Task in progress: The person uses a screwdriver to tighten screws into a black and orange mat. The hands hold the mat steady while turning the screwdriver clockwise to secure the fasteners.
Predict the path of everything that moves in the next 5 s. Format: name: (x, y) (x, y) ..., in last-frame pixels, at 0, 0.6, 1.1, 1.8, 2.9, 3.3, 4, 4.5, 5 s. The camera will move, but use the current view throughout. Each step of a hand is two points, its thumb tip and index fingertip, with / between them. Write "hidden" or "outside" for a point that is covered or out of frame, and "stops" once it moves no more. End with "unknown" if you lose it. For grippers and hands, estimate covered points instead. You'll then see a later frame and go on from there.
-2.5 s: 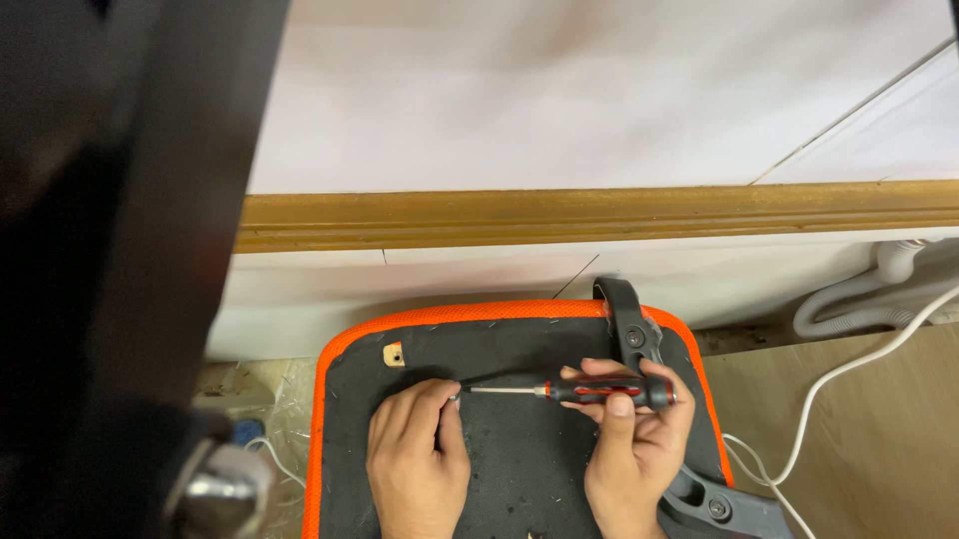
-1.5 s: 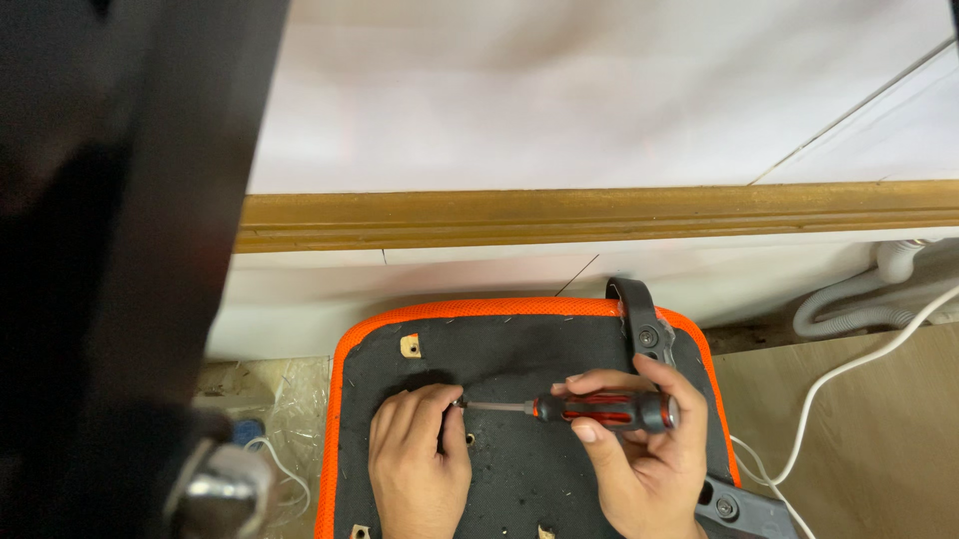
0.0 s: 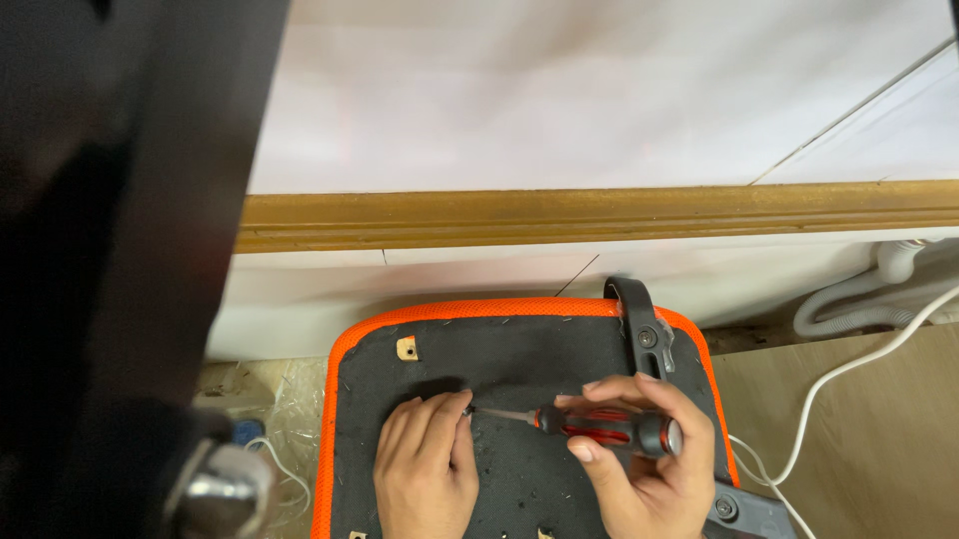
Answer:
black and red screwdriver: (581, 424) (589, 420) (593, 391) (598, 382) (621, 437) (635, 436) (629, 461) (601, 481) (598, 483)
small metal screw: (466, 412) (478, 403) (476, 405) hidden hidden hidden (489, 416) hidden hidden
left hand: (465, 415)/(462, 392) (472, 411)/(471, 382) (470, 411)/(469, 384) (475, 412)/(476, 383) (498, 418)/(503, 395) (498, 420)/(500, 393) (485, 417)/(485, 395) (501, 429)/(505, 413) (503, 429)/(505, 413)
right hand: (577, 442)/(642, 382) (599, 436)/(636, 393) (631, 375)/(634, 362) (632, 386)/(660, 340) (653, 409)/(682, 355) (657, 437)/(695, 397) (753, 496)/(684, 479) (689, 517)/(675, 518) (624, 516)/(672, 536)

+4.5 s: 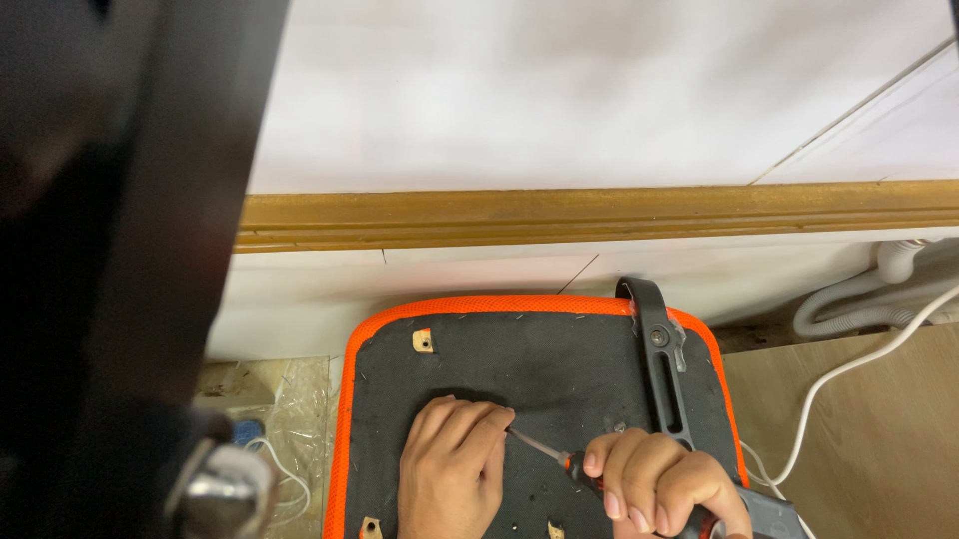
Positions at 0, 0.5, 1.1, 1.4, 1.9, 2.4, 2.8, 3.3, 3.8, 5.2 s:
black and red screwdriver: (599, 478) (596, 479) (605, 480) (603, 486) (603, 465) (603, 468) (609, 478) (603, 482) (603, 489) (609, 428)
right hand: (687, 512)/(673, 514) (622, 512)/(669, 532) (683, 527)/(664, 512) (690, 522)/(681, 502) (730, 527)/(650, 478) (779, 524)/(662, 481) (707, 522)/(666, 486) (640, 535)/(635, 485) outside/(650, 500) (685, 464)/(660, 394)

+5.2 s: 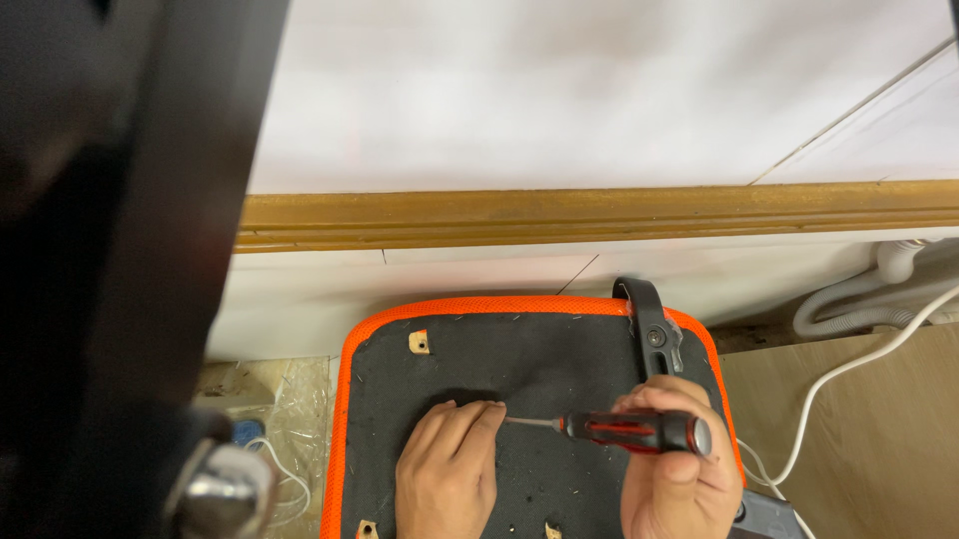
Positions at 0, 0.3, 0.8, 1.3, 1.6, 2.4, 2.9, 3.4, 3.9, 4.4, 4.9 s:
black and red screwdriver: (608, 428) (612, 402) (609, 423) (604, 428) (600, 390) (516, 397) (536, 379) (536, 375) (544, 376) (544, 381) (518, 383)
small metal screw: hidden hidden hidden (484, 414) (453, 407) hidden hidden (423, 400) (407, 343) (425, 349) (424, 351)
left hand: (496, 425)/(497, 405) (497, 426)/(496, 404) (497, 422)/(495, 405) (481, 415)/(475, 399) (454, 405)/(449, 386) (467, 417)/(450, 400) (447, 418)/(431, 412) (430, 406)/(418, 380) (407, 350)/(401, 328) (420, 346)/(422, 325) (418, 348)/(424, 329)
right hand: (685, 464)/(660, 395) (696, 413)/(700, 349) (626, 436)/(675, 375) (616, 438)/(654, 390) (621, 423)/(657, 395) (533, 433)/(551, 398) (571, 399)/(578, 372) (573, 395)/(580, 370) (584, 389)/(596, 361) (579, 399)/(598, 367) (534, 410)/(562, 371)

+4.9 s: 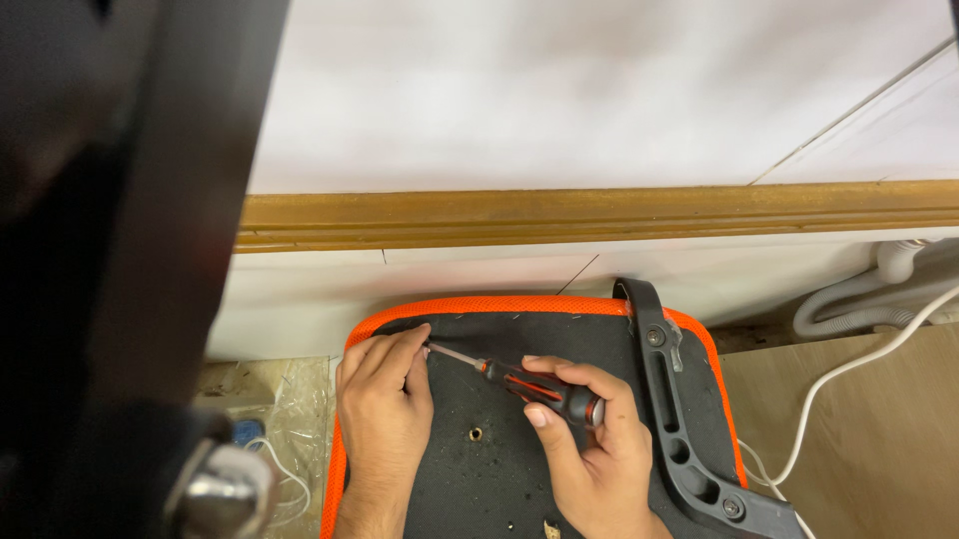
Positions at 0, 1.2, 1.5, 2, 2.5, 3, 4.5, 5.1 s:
black and red screwdriver: (518, 382) (490, 358) (494, 375) (499, 373) (503, 356) (489, 354) (452, 331) (436, 293)
left hand: (419, 347)/(425, 328) (433, 353)/(426, 331) (439, 357)/(432, 332) (436, 356)/(429, 332) (431, 352)/(424, 330) (435, 358)/(428, 335) (420, 339)/(412, 324) (405, 334)/(406, 317)
right hand: (534, 408)/(562, 370) (483, 384)/(510, 326) (473, 391)/(514, 352) (482, 391)/(518, 350) (500, 371)/(519, 327) (473, 376)/(494, 327) (442, 359)/(463, 293) (469, 383)/(472, 345)

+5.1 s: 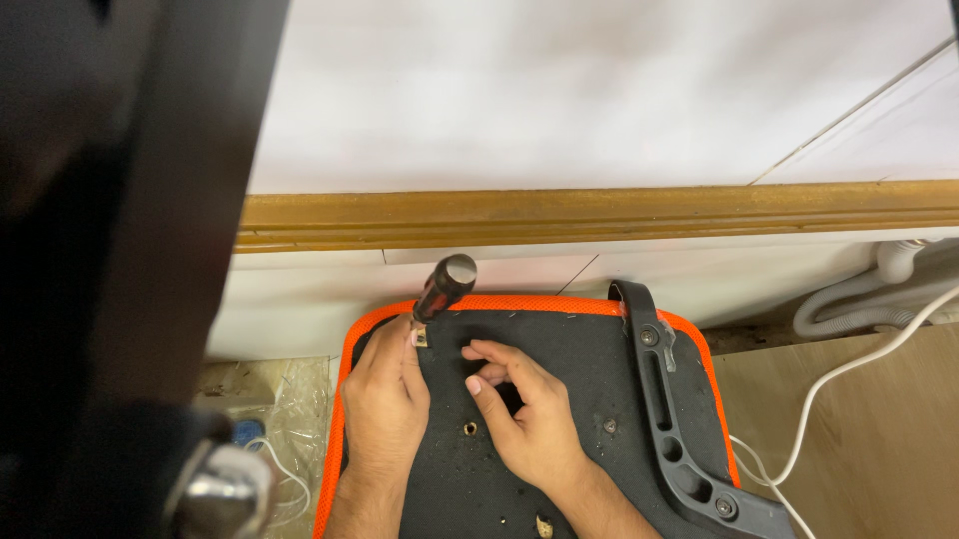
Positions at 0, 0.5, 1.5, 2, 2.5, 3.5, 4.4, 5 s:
black and red screwdriver: (439, 293) (391, 311) (373, 301) (378, 309) (392, 310) (430, 328) (436, 323) (450, 336)
left hand: (408, 334)/(409, 317) (409, 336)/(415, 327) (408, 334)/(413, 324) (411, 333)/(416, 328) (412, 340)/(413, 330) (422, 344)/(417, 331) (415, 348)/(424, 344) (416, 349)/(424, 328)
right hand: (471, 383)/(475, 346) (469, 383)/(469, 358) (433, 406)/(443, 327) (436, 401)/(437, 337) (431, 366)/(433, 314) (434, 348)/(436, 316) (418, 346)/(438, 327) (418, 353)/(434, 322)

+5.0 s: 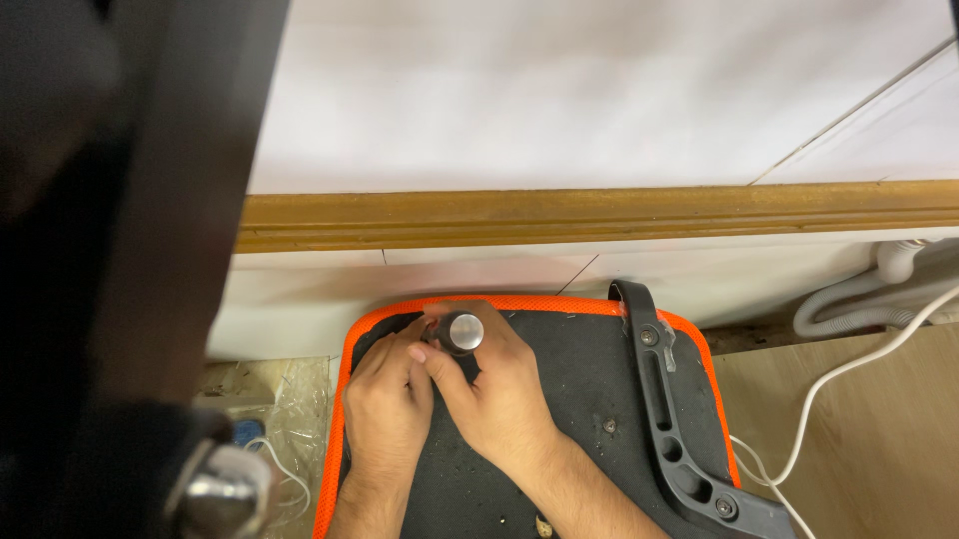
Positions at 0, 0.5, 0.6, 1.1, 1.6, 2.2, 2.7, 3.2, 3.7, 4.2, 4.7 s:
black and red screwdriver: (450, 334) (439, 337) (434, 334) (441, 321) (452, 345) (465, 339) (465, 340) (461, 345) (463, 348) (462, 345) (458, 365)

